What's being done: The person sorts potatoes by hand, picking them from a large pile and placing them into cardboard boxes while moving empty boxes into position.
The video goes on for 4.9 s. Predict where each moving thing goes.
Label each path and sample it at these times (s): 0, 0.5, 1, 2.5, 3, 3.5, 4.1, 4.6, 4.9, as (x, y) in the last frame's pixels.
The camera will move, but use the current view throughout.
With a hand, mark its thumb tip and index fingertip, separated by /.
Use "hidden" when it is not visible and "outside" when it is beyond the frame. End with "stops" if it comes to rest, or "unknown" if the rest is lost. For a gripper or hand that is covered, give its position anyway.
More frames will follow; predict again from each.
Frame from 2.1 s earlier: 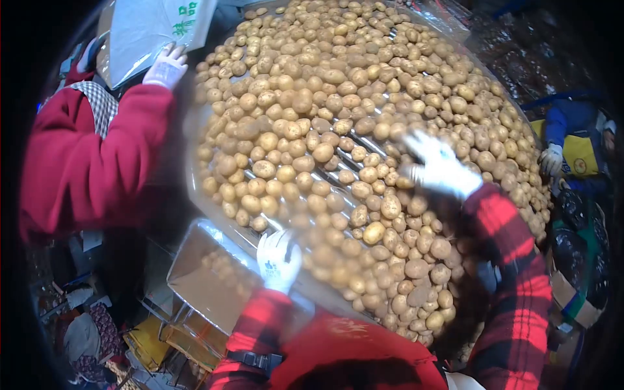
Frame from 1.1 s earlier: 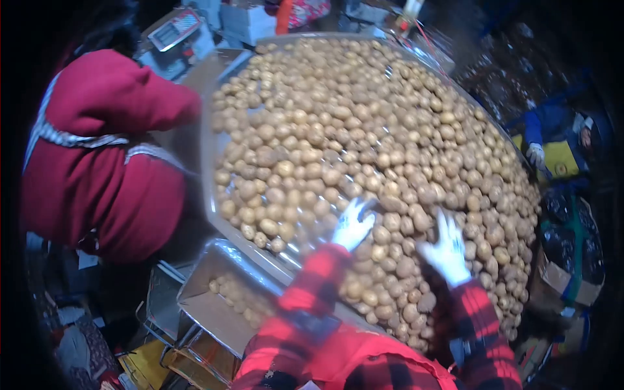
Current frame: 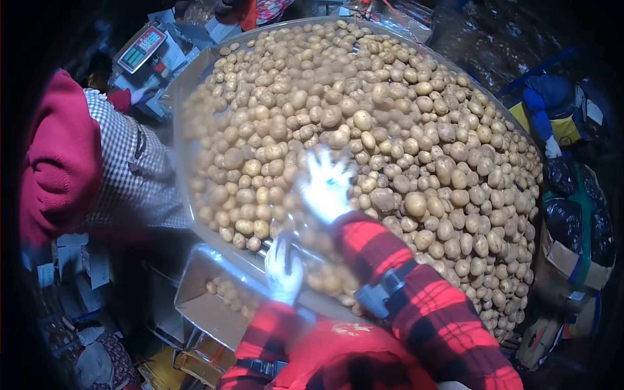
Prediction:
pale yellow potato: hidden (361, 119) (332, 210) (310, 280) (217, 328) hidden hidden hidden hidden
large round tan potato: (331, 117) (331, 117) (330, 109) (316, 251) hidden hidden hidden hidden hidden
oval brown potato: hidden hidden hidden hidden hidden hidden (379, 245) (334, 294) (318, 297)
oval tan potato: hidden hidden hidden hidden hidden hidden hidden (351, 268) (332, 272)
left hand: (293, 254)/(285, 235) (299, 253)/(296, 236) (317, 194)/(335, 185) (293, 251)/(318, 230) (225, 328)/(206, 321) (231, 321)/(218, 309) (340, 263)/(363, 256) (335, 269)/(355, 250) (308, 268)/(334, 248)
right hand: (296, 179)/(308, 149) (350, 157)/(347, 129) (316, 127)/(319, 102) (368, 138)/(362, 126) (263, 331)/(245, 316) (387, 299)/(389, 275) (383, 240)/(380, 217) (378, 229)/(375, 200) (435, 172)/(437, 156)

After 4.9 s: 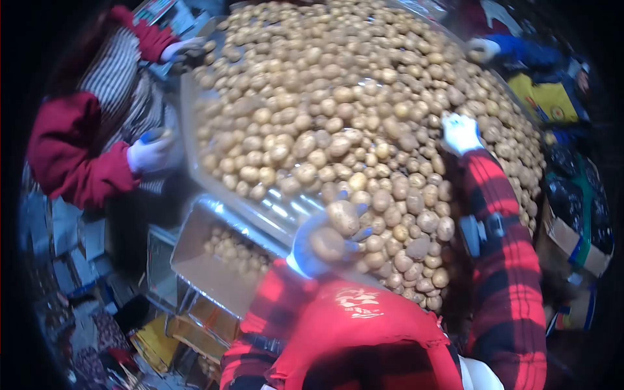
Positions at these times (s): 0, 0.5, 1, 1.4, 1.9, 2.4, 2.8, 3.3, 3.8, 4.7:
oval brown potato: (328, 244) (259, 282) (256, 322) hidden hidden hidden hidden hidden hidden hidden
oval tan potato: (343, 216) (251, 252) (257, 298) hidden hidden hidden hidden hidden hidden hidden
handful of brown potatoes: hidden hidden hidden hidden hidden (416, 197) (320, 269) (329, 275) (334, 266) (268, 289)
left hand: (319, 210)/(345, 193) (242, 266)/(259, 253) (240, 306)/(252, 283) (204, 319)/(191, 318) (293, 255)/(304, 236) (354, 257)/(368, 247) (317, 253)/(326, 248) (328, 267)/(335, 242) (324, 246)/(358, 241) (248, 271)/(273, 255)
right hand: (444, 137)/(446, 122) (456, 148)/(453, 124) (286, 317)/(262, 292) (343, 270)/(332, 251) (327, 206)/(325, 186) (413, 204)/(420, 182) (321, 215)/(314, 204) (401, 247)/(400, 225) (422, 223)/(417, 217) (328, 277)/(317, 248)

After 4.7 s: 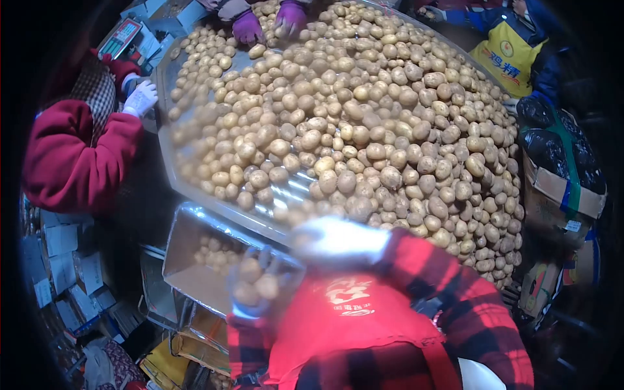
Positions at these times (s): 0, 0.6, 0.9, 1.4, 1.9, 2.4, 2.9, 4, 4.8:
left hand: (233, 268)/(254, 248) (260, 233)/(264, 218) (307, 224)/(306, 207) (321, 191)/(327, 165) (269, 188)/(264, 171) (268, 188)/(263, 171) (271, 188)/(263, 170) (267, 187)/(261, 170) (251, 193)/(237, 183)
right hand: (307, 257)/(293, 232) (341, 218)/(329, 192) (344, 209)/(339, 180) (339, 204)/(331, 177) (316, 125)/(295, 111) (414, 166)/(397, 145) (308, 97)/(289, 90) (314, 86)/(312, 86) (276, 167)/(254, 149)

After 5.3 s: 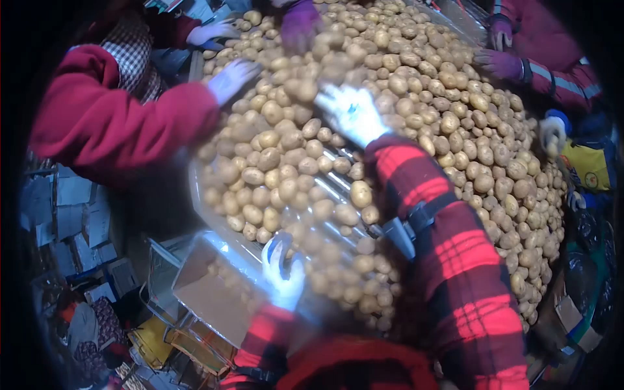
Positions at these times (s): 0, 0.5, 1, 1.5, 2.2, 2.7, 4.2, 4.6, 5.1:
small tan potato: hidden hidden (294, 238) (301, 285) hidden hidden hidden hidden hidden
left hand: (298, 255)/(286, 238) (297, 256)/(285, 237) (284, 253)/(280, 232) (291, 284)/(303, 267) (241, 379)/(244, 371) (250, 324)/(270, 311) (318, 311)/(326, 319) (343, 304)/(360, 302) (331, 313)/(345, 295)
right hand: (329, 113)/(320, 97) (413, 138)/(414, 110) (376, 196)/(374, 178) (376, 227)/(370, 216) (369, 240)/(346, 220) (271, 357)/(256, 340) (290, 318)/(277, 309) (409, 215)/(404, 192) (414, 203)/(415, 197)

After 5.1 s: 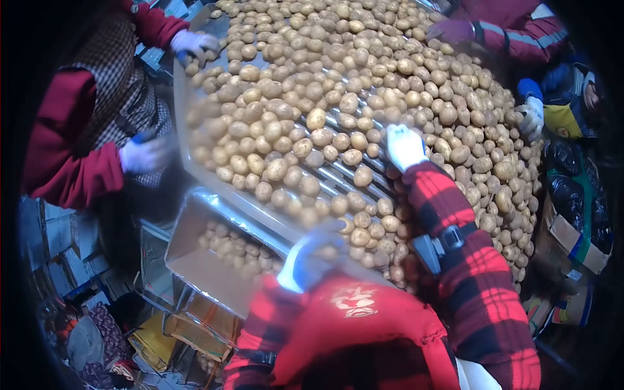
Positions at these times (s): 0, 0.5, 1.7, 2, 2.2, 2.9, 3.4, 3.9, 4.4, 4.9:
handful of small potatoes: (327, 253) (346, 227) (329, 236) (341, 234) (344, 221) (325, 205) (316, 198) (312, 201) (316, 195) (311, 202)
left hand: (327, 240)/(337, 224) (340, 210)/(358, 201) (322, 222)/(341, 211) (343, 214)/(357, 196) (338, 206)/(357, 194) (308, 189)/(332, 175) (310, 198)/(326, 178) (305, 199)/(322, 184) (301, 180)/(317, 180) (294, 192)/(315, 178)
right hand: (389, 140)/(390, 136) (377, 198)/(371, 184) (406, 139)/(408, 142) (394, 157)/(394, 152) (384, 183)/(377, 172) (364, 148)/(358, 134) (367, 126)/(368, 107) (365, 93)/(363, 90) (389, 121)/(390, 117) (373, 109)/(368, 102)

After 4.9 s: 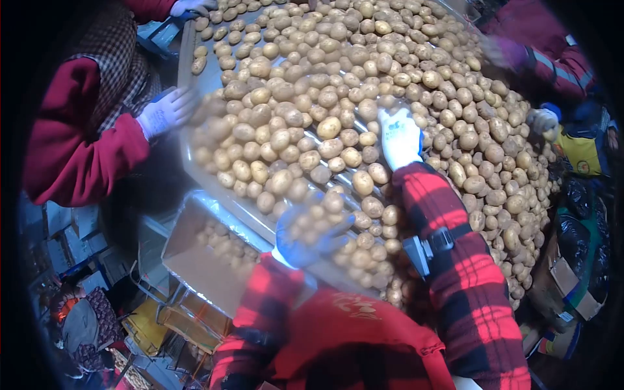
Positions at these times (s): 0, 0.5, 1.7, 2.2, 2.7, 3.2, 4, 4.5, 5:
handful of small potatoes: (314, 222) (316, 220) (138, 288) hidden hidden hidden hidden hidden hidden
left hand: (297, 210)/(321, 197) (296, 205)/(322, 188) (138, 290)/(138, 285) (199, 269)/(192, 255) (274, 187)/(274, 168) (262, 184)/(259, 167) (258, 175)/(258, 157) (252, 185)/(246, 164) (250, 187)/(249, 168)
right hand: (390, 123)/(386, 114) (409, 156)/(406, 136) (148, 297)/(141, 278) (349, 246)/(349, 223) (285, 201)/(280, 169) (310, 64)/(310, 50) (221, 215)/(209, 202) (313, 103)/(287, 96) (422, 50)/(423, 31)

